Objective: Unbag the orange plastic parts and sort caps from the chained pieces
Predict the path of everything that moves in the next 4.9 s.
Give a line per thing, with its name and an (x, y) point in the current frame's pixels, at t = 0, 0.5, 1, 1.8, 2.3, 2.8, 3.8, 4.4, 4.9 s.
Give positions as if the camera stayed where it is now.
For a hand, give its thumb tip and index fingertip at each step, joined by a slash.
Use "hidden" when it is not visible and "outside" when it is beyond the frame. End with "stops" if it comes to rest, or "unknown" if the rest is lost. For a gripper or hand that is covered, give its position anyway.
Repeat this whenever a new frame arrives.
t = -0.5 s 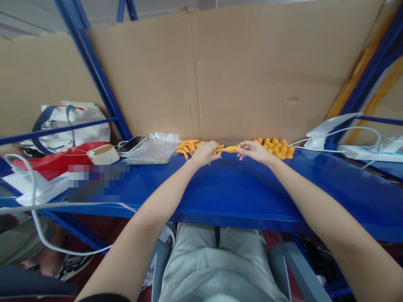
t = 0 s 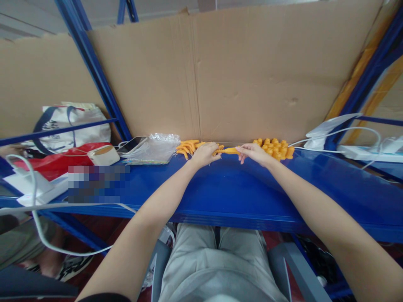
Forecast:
right hand: (231, 147)/(237, 153) (241, 140)/(240, 150) (239, 142)/(239, 154) (239, 143)/(239, 153) (240, 146)/(240, 154) (239, 149)/(239, 156) (238, 141)/(238, 150) (238, 142)/(238, 152) (226, 158)/(228, 157)

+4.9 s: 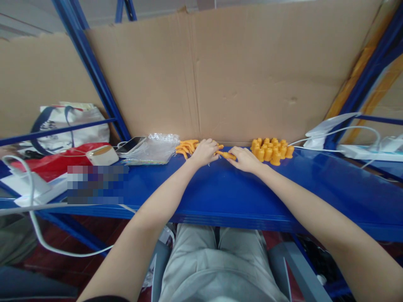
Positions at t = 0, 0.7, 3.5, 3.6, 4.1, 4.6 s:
orange T-handle piece with cap: (226, 155) (241, 143) (250, 137) (251, 136) (253, 138) (253, 141)
left hand: (218, 154)/(217, 153) (220, 147)/(223, 145) (217, 149)/(216, 152) stops
right hand: (226, 158)/(227, 157) (236, 143)/(242, 147) (248, 139)/(251, 135) (252, 140)/(255, 135) (254, 141)/(256, 138) (254, 142)/(256, 138)

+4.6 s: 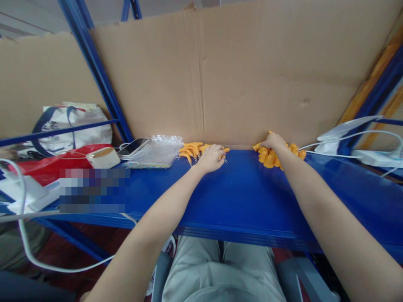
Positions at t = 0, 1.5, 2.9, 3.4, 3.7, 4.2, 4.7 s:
orange T-handle with metal spiral: hidden hidden (216, 150) (224, 162) (220, 156) (221, 161) (208, 145)
left hand: (223, 157)/(224, 157) (216, 160)/(222, 156) (223, 155)/(221, 150) (227, 163)/(225, 163) (226, 159)/(221, 161) (222, 159)/(222, 163) (215, 152)/(214, 149)
right hand: (261, 146)/(264, 142) (244, 160)/(249, 162) (240, 165)/(244, 165) (239, 165)/(242, 165) (241, 164)/(244, 159) (247, 163)/(244, 159) (246, 163)/(244, 159)

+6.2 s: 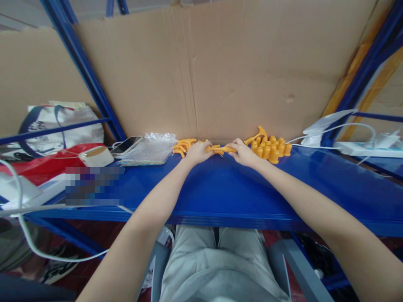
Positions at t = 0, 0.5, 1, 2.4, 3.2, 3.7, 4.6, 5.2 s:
left hand: (211, 150)/(211, 146) (211, 152)/(210, 149) (210, 151)/(210, 149) (212, 151)/(209, 148) (216, 151)/(209, 149) (217, 151)/(210, 148) (220, 153)/(214, 148) (221, 153)/(216, 149)
right hand: (229, 152)/(223, 147) (229, 153)/(222, 147) (231, 154)/(226, 144) (230, 147)/(229, 147) (231, 147)/(229, 150) (229, 145)/(232, 152) (225, 151)/(224, 148) (224, 153)/(226, 152)

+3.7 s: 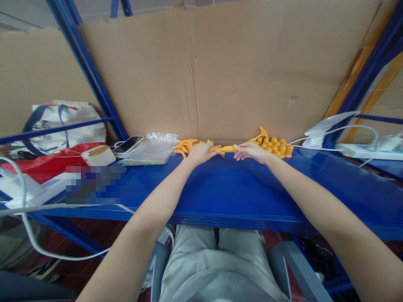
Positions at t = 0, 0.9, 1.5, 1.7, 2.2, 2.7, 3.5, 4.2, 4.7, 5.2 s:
orange T-handle piece with cap: (258, 138) (258, 138) (258, 138) (258, 138) (258, 138) (258, 138) (258, 138) (258, 138) (258, 138) (251, 133)
orange plastic cap: (230, 149) (233, 151) (231, 153) (231, 153) (233, 151) (233, 152) (237, 144) (236, 142) (234, 142) (226, 143)
orange T-handle with metal spiral: (214, 148) (217, 149) (218, 150) (218, 150) (217, 149) (218, 149) (233, 128) (239, 130) (237, 130) (212, 142)
left hand: (218, 151)/(211, 149) (221, 153)/(216, 149) (223, 154)/(217, 149) (223, 154)/(218, 149) (221, 152)/(216, 148) (222, 153)/(217, 148) (214, 148)/(215, 137) (213, 149)/(215, 141) stops
right hand: (231, 146)/(234, 153) (227, 152)/(226, 148) (226, 153)/(227, 152) (226, 154)/(227, 153) (229, 154)/(230, 151) (229, 155)/(230, 153) (236, 139)/(240, 143) (241, 137)/(242, 140) (245, 144)/(245, 143) (245, 147)/(242, 148)

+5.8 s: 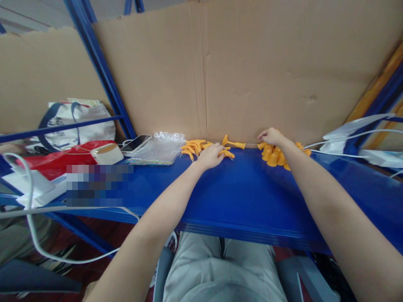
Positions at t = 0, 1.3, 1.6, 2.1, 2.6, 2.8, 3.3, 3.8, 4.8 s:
orange T-handle piece with cap: (263, 145) hidden (258, 146) (255, 145) stops
orange plastic cap: hidden hidden hidden hidden hidden (271, 142) (273, 140) (254, 136) (244, 158)
left hand: (223, 154)/(225, 151) (217, 155)/(220, 153) (217, 155)/(221, 153) (217, 155)/(221, 153) (217, 154)/(221, 150) (217, 152)/(220, 142) (218, 146)/(220, 135) (218, 151)/(221, 139) (215, 137)/(210, 136)

